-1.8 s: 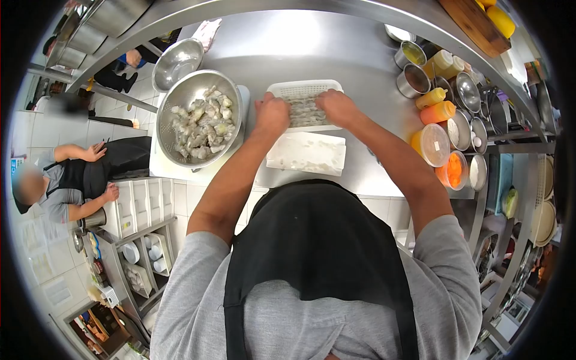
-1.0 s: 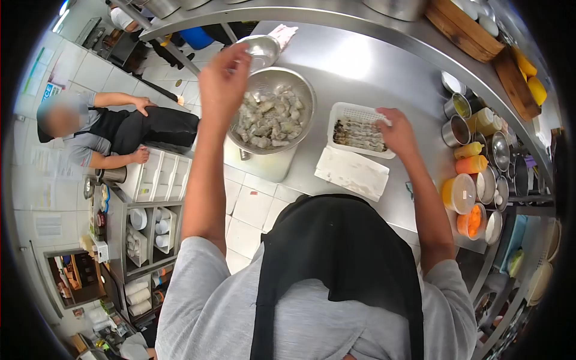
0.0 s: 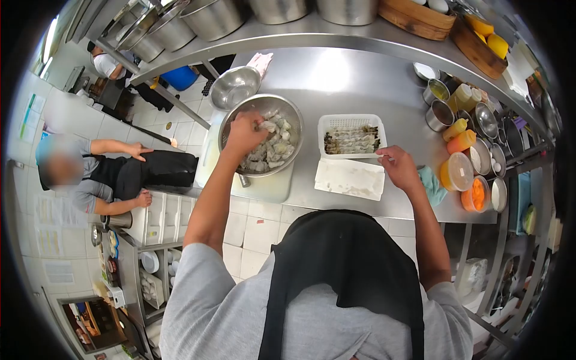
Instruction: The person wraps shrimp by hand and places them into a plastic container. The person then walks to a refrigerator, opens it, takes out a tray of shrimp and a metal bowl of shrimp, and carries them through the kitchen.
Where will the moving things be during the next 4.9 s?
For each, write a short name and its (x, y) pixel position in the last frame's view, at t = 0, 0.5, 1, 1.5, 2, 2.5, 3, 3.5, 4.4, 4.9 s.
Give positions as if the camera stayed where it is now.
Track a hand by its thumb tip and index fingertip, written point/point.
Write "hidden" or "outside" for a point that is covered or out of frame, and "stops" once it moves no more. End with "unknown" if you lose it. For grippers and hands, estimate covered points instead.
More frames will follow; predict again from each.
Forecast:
raw peeled shrimp: (266, 126) (350, 160) (347, 181) (350, 185) (351, 182) (340, 181) (336, 182) (330, 182) (342, 181) (343, 182)
left hand: (264, 131)/(259, 127) (348, 165)/(348, 155) (347, 185)/(349, 177) (350, 184)/(350, 183) (350, 185)/(350, 184) (337, 185)/(339, 183) (330, 183)/(331, 181) (328, 182)/(327, 184) (326, 184)/(325, 182) (325, 183)/(323, 181)
right hand: (382, 160)/(380, 153) (352, 168)/(350, 154) (354, 187)/(353, 181) (358, 187)/(356, 184) (361, 186)/(357, 184) (347, 186)/(346, 184) (346, 184)/(346, 183) (335, 184)/(336, 186) (358, 185)/(360, 182) (358, 186)/(359, 181)

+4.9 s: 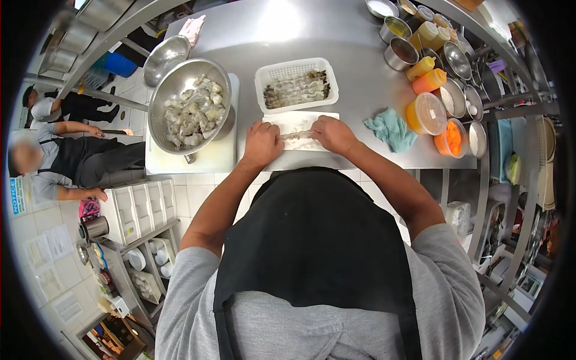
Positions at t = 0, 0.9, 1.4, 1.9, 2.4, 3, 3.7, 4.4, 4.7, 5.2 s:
raw peeled shrimp: (298, 135) (287, 137) (296, 137) (294, 81) (288, 84) (296, 81) stops
left hand: (277, 140)/(275, 138) (273, 140)/(273, 138) (274, 139)/(273, 137) (276, 85)/(279, 83) (273, 87)/(278, 84) (199, 115)/(200, 104) (187, 111)/(190, 96) (202, 117)/(200, 111) (198, 110)/(197, 105) (179, 72)/(181, 65)
right hand: (315, 137)/(316, 132) (298, 136)/(298, 133) (314, 140)/(311, 133) (314, 78)/(309, 76) (308, 84)/(297, 82) (310, 89)/(300, 85) (299, 96)/(294, 85) (309, 108)/(305, 98) (307, 111)/(304, 102) (276, 114)/(271, 91)

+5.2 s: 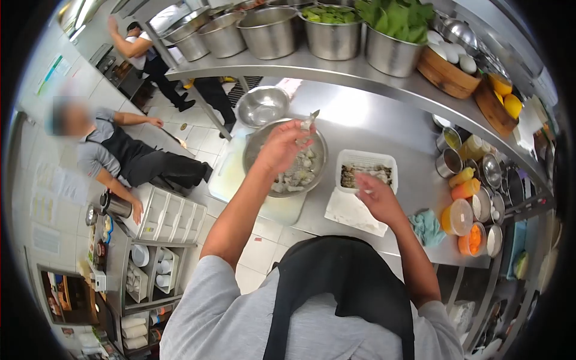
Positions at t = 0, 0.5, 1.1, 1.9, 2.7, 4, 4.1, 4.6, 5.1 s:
raw peeled shrimp: (307, 125) (366, 192) (357, 211) (363, 213) (368, 214) (354, 211) (352, 211) (347, 211) (357, 213)
left hand: (304, 132)/(307, 128) (364, 196)/(364, 184) (349, 214)/(352, 208) (360, 215)/(361, 214) (366, 216)/(368, 213) (348, 213)/(349, 210) (346, 213)/(347, 211) stops
right hand: (357, 194)/(357, 175) (373, 202)/(374, 196) (364, 217)/(366, 210) (368, 216)/(368, 215) (374, 219)/(373, 217) (359, 215)/(359, 212) (355, 215)/(356, 211) (350, 214)/(352, 214) (369, 218)/(369, 215)

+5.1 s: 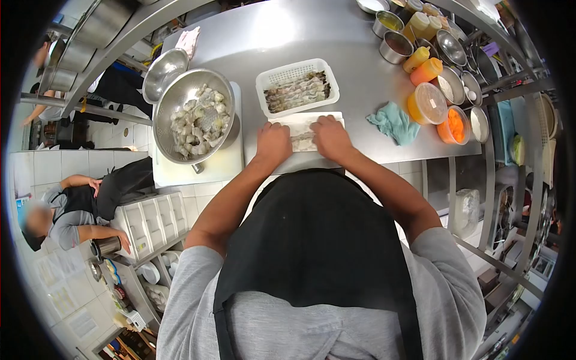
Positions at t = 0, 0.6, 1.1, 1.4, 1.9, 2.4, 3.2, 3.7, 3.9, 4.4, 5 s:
raw peeled shrimp: (301, 136) (303, 136) (296, 138) (295, 137) (299, 139) (292, 79) stops
raw peeled shrimp: hidden hidden hidden hidden hidden hidden hidden hidden hidden (204, 112) (301, 134)
left hand: (285, 139)/(284, 138) (284, 142)/(285, 140) (283, 142)/(284, 137) (283, 142)/(284, 137) (282, 143)/(283, 140) (275, 81)/(277, 78) (250, 86)/(242, 70) (207, 132)/(211, 118) (213, 129)/(214, 117) (205, 119)/(199, 110) (298, 137)/(298, 128)
right hand: (316, 136)/(315, 133) (319, 137)/(321, 134) (308, 140)/(309, 136) (308, 139)/(309, 137) (316, 141)/(314, 135) (310, 73)/(305, 72) (314, 75)/(308, 68) (315, 89)/(312, 83) (311, 97)/(309, 90) (314, 107)/(310, 98) (310, 138)/(304, 129)

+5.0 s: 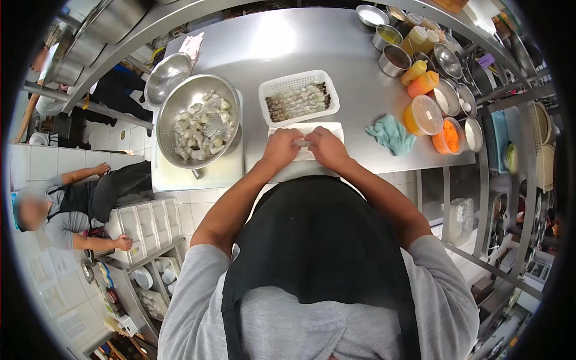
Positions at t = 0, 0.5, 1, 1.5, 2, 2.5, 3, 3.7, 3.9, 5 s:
raw peeled shrimp: (302, 143) (313, 145) (313, 144) (316, 144) (318, 139) (300, 142) (300, 142) (293, 147) (292, 147) (313, 144)
left hand: (299, 146)/(300, 137) (311, 149)/(309, 147) (309, 146)/(309, 146) (312, 146)/(311, 144) (313, 146)/(313, 142) (299, 146)/(297, 143) (297, 146)/(297, 144) (290, 150)/(290, 147) (288, 148)/(290, 146) (312, 146)/(311, 145)
right hand: (311, 147)/(306, 139) (318, 147)/(318, 147) (320, 146)/(318, 147) (324, 145)/(323, 142) (326, 144)/(323, 141) (306, 144)/(306, 145) (311, 146)/(305, 145) (298, 147)/(299, 147) (298, 146)/(297, 145) (319, 144)/(319, 144)

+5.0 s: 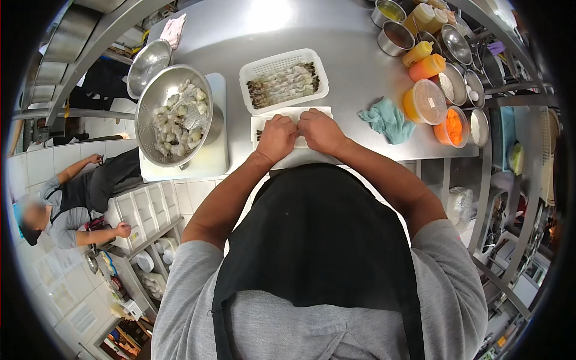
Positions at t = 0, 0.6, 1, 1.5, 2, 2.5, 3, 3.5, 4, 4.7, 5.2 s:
raw peeled shrimp: (296, 132) (301, 130) (297, 130) (282, 133) (289, 132) (279, 76) (277, 71) (283, 70) stops
left hand: (295, 134)/(295, 133) (303, 134)/(304, 132) (287, 138)/(288, 132) (265, 141)/(267, 137) (269, 139)/(268, 138) (256, 85)/(257, 80) (257, 80)/(257, 70) (269, 82)/(270, 71) (276, 84)/(275, 72) (281, 88)/(280, 74) (163, 128)/(162, 118)
right hand: (303, 133)/(304, 132) (311, 132)/(312, 130) (311, 131)/(312, 126) (293, 135)/(295, 132) (307, 135)/(305, 128) (301, 75)/(296, 72) (299, 67)/(289, 65) (298, 70)/(289, 65) (295, 74)/(287, 70) (292, 78)/(288, 69) (292, 80)/(289, 68)

